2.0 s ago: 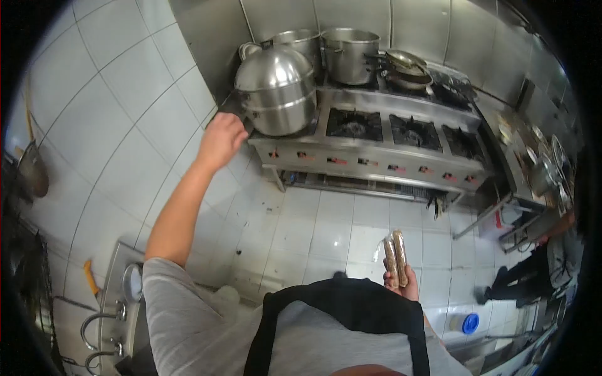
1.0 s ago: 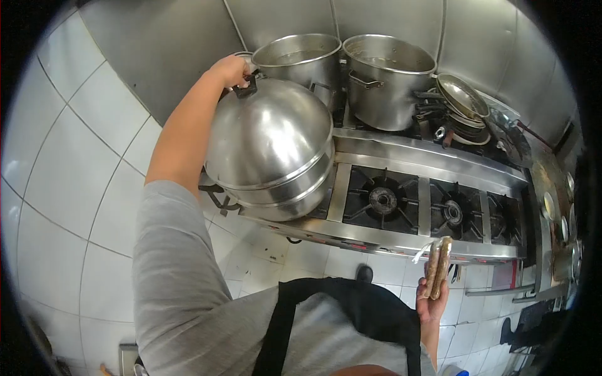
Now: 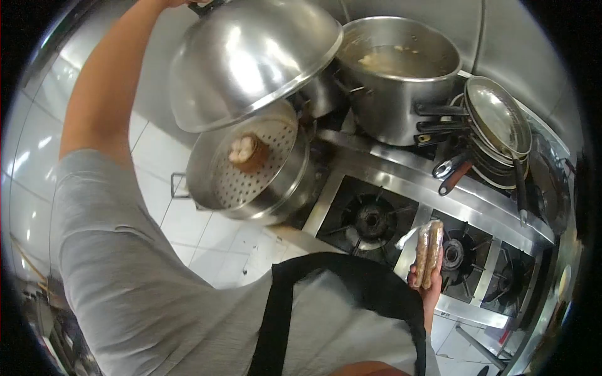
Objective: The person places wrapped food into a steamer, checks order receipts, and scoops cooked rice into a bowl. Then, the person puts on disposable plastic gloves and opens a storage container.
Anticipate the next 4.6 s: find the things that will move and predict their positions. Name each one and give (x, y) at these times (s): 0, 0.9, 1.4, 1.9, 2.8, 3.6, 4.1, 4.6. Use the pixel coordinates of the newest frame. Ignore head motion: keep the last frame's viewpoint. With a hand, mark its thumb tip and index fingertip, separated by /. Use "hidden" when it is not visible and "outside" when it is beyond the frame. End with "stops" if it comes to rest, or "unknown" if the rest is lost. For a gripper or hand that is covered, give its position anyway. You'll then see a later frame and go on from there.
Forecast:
plastic-wrapped brown food rolls: (427, 254) hidden hidden (217, 192) (249, 190) stops
domed steel steamer lid: (254, 58) (299, 40) (318, 34) (318, 34) (318, 34) (318, 34) (318, 32) (221, 108)

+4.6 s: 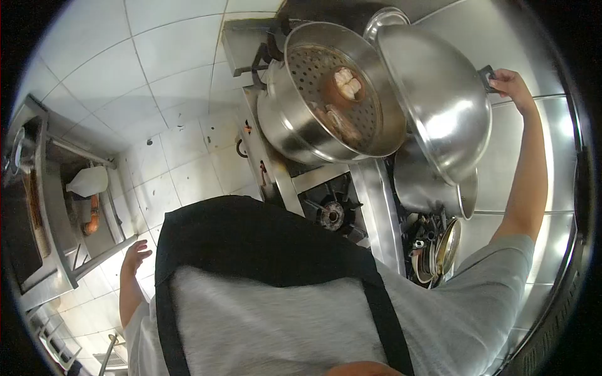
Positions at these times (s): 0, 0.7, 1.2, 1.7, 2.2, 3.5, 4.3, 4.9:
domed steel steamer lid: (437, 101) (363, 80) (358, 82) (367, 82) (359, 82) hidden hidden hidden
left hand: (145, 249)/(145, 241) (132, 266)/(131, 263) (131, 270)/(130, 268) (153, 289)/(150, 285) (157, 226)/(149, 209) (183, 330)/(177, 328) outside unknown
right hand: (492, 81)/(493, 81) (421, 45)/(427, 44) (419, 55)/(424, 52) (423, 55)/(428, 51) (418, 52)/(422, 49) unknown

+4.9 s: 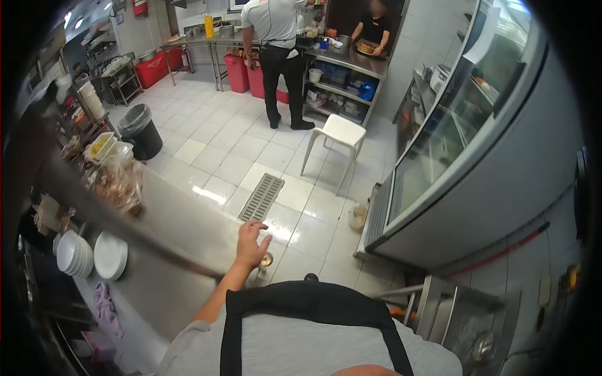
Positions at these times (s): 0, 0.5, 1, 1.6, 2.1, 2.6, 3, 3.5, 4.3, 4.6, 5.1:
left hand: (269, 239)/(264, 231) (259, 209)/(253, 206) (260, 153)/(257, 152) (230, 133)/(228, 134) (223, 63)/(221, 64) (205, 97)/(202, 99) (197, 77)/(194, 78) (234, 32)/(234, 29) (238, 33)/(237, 31) (237, 33)/(237, 31) (241, 36)/(241, 35)
right hand: (362, 322)/(366, 324) (319, 136)/(315, 130) (354, 172)/(357, 174) (278, 76)/(278, 75) (274, 81)/(278, 82) (231, 42)/(231, 42) (230, 39)/(230, 40) (241, 35)/(241, 36) (257, 17)/(257, 16) (265, 9)/(266, 8) (278, 12)/(279, 12)

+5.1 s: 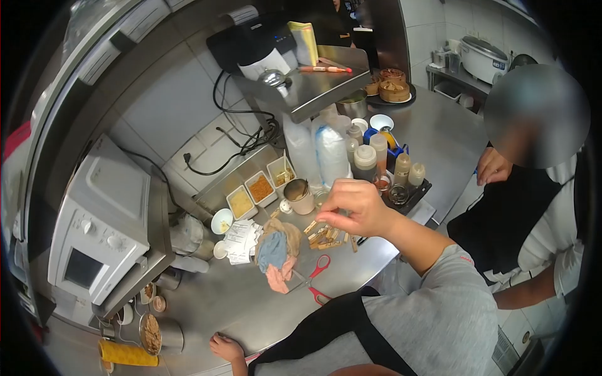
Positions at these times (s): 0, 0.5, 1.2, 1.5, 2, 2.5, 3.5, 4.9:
white paper order receipts: outside outside outside outside outside outside (213, 19) (165, 322)
left hand: (223, 340)/(216, 335) (230, 339)/(220, 337) (230, 340)/(219, 337) (229, 340)/(219, 337) (229, 340)/(219, 337) (229, 340)/(218, 337) (229, 330)/(214, 326) (165, 329)/(161, 323)
right hand: (321, 219)/(327, 212) (411, 125)/(409, 121) outside outside outside outside (230, 12)/outside (300, 291)/(292, 286)

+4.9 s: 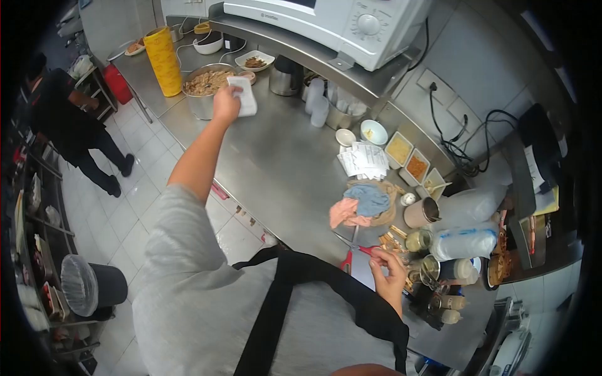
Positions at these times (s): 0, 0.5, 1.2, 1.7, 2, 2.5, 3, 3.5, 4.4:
white paper order receipts: (243, 96) (331, 130) (367, 160) stops
bamboo steamer basket on white plate: (497, 270) (497, 270) (497, 270) (497, 270) (497, 270) (497, 270) (498, 270) (492, 280) (483, 301)
left hand: (234, 99)/(240, 92) (333, 126)/(338, 123) (364, 162)/(375, 139) (360, 299)/(374, 286) (363, 309)/(379, 299) (399, 305)/(412, 292) (402, 293)/(404, 282) stops
right hand: (371, 262)/(376, 253) (383, 256)/(388, 250) (400, 311)/(406, 307) (485, 316)/(489, 310) (492, 294)/(495, 289) (497, 282)/(496, 282) (502, 281)/(498, 284) (497, 286)/(491, 285) (487, 314)/(488, 307)

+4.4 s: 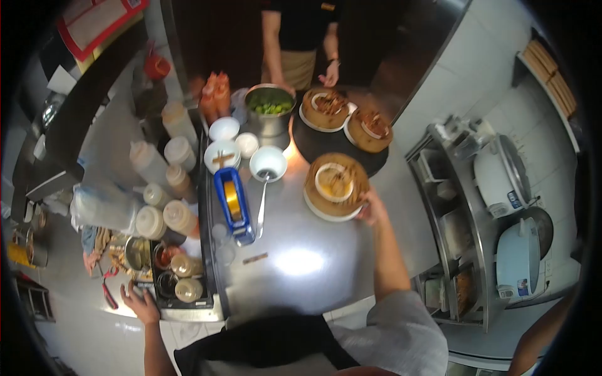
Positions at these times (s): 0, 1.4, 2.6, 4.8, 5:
bamboo steamer basket on white plate: (336, 185) (308, 234) stops
small white bowl: (224, 130) (220, 129) (387, 314) (441, 216) (445, 215)
steel rice cooker lid: (515, 169) (515, 169) (515, 169) (537, 183) (546, 218)
left hand: (143, 290)/(130, 281) (142, 290)/(127, 281) (285, 358)/(290, 333) (441, 210)/(439, 209) (448, 209)/(440, 207)
right hand: (362, 195)/(362, 181) (231, 131)/(231, 130) (386, 329)/(389, 322) (551, 174)/(552, 167) (559, 216)/(560, 209)

